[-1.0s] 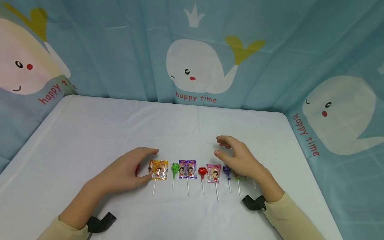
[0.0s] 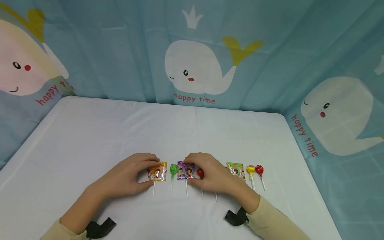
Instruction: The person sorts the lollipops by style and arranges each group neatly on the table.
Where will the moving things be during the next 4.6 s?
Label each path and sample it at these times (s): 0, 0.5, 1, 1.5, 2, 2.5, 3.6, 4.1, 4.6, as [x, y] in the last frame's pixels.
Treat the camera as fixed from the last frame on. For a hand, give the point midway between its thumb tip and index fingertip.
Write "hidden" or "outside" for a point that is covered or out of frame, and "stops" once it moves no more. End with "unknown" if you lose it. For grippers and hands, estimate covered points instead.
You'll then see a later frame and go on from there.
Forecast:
lollipop in flat orange wrapper: [158, 172] [157, 172] [157, 165] [154, 149] [153, 139] stops
left hand: [152, 175] [152, 176] [151, 168] [148, 152] [147, 143] [150, 141] [150, 147] stops

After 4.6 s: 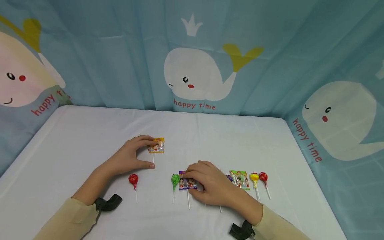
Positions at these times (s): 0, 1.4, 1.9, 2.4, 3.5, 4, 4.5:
lollipop in flat purple wrapper: [188, 181] [190, 180] [191, 170] [189, 158] [176, 146] [170, 142] [165, 140]
right hand: [181, 185] [183, 185] [186, 174] [185, 162] [171, 150] [164, 146] [159, 142]

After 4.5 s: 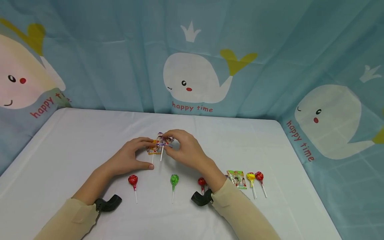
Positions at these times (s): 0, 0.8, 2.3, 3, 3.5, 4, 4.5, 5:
right hand: [159, 143] [159, 146] [160, 149] [164, 151] [166, 154] [172, 160] [181, 165] [193, 169]

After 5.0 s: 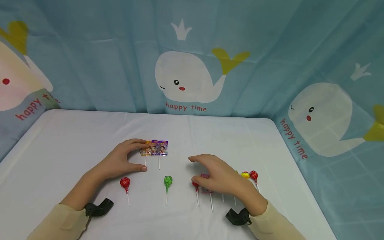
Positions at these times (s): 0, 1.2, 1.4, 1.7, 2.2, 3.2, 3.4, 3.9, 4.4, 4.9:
lollipop in flat pink wrapper: [206, 185] [206, 185] [208, 182] [208, 182] [206, 183] [208, 182] [208, 181] [209, 179] [209, 172] [203, 166]
right hand: [187, 170] [204, 183] [203, 184] [202, 185] [199, 186] [200, 183] [201, 183] [202, 181] [202, 173] [196, 167]

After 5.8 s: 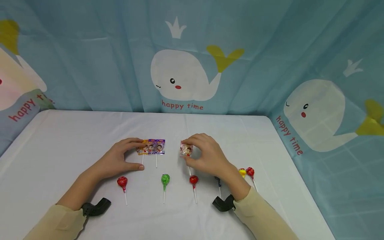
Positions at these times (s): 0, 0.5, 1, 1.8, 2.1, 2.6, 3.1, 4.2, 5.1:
lollipop in flat pink wrapper: [187, 150] [178, 143] [171, 140] [163, 142] [163, 145] stops
right hand: [179, 151] [171, 144] [162, 140] [154, 142] [155, 144] [156, 145] [156, 146] [152, 144] [156, 148]

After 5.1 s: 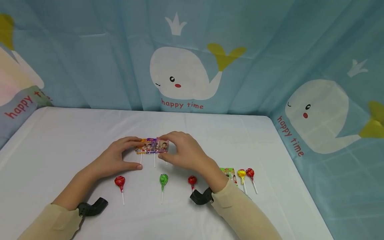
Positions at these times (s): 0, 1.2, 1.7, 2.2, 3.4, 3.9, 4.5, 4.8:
right hand: [155, 148] [179, 158] [198, 163] [209, 168] [222, 177] stops

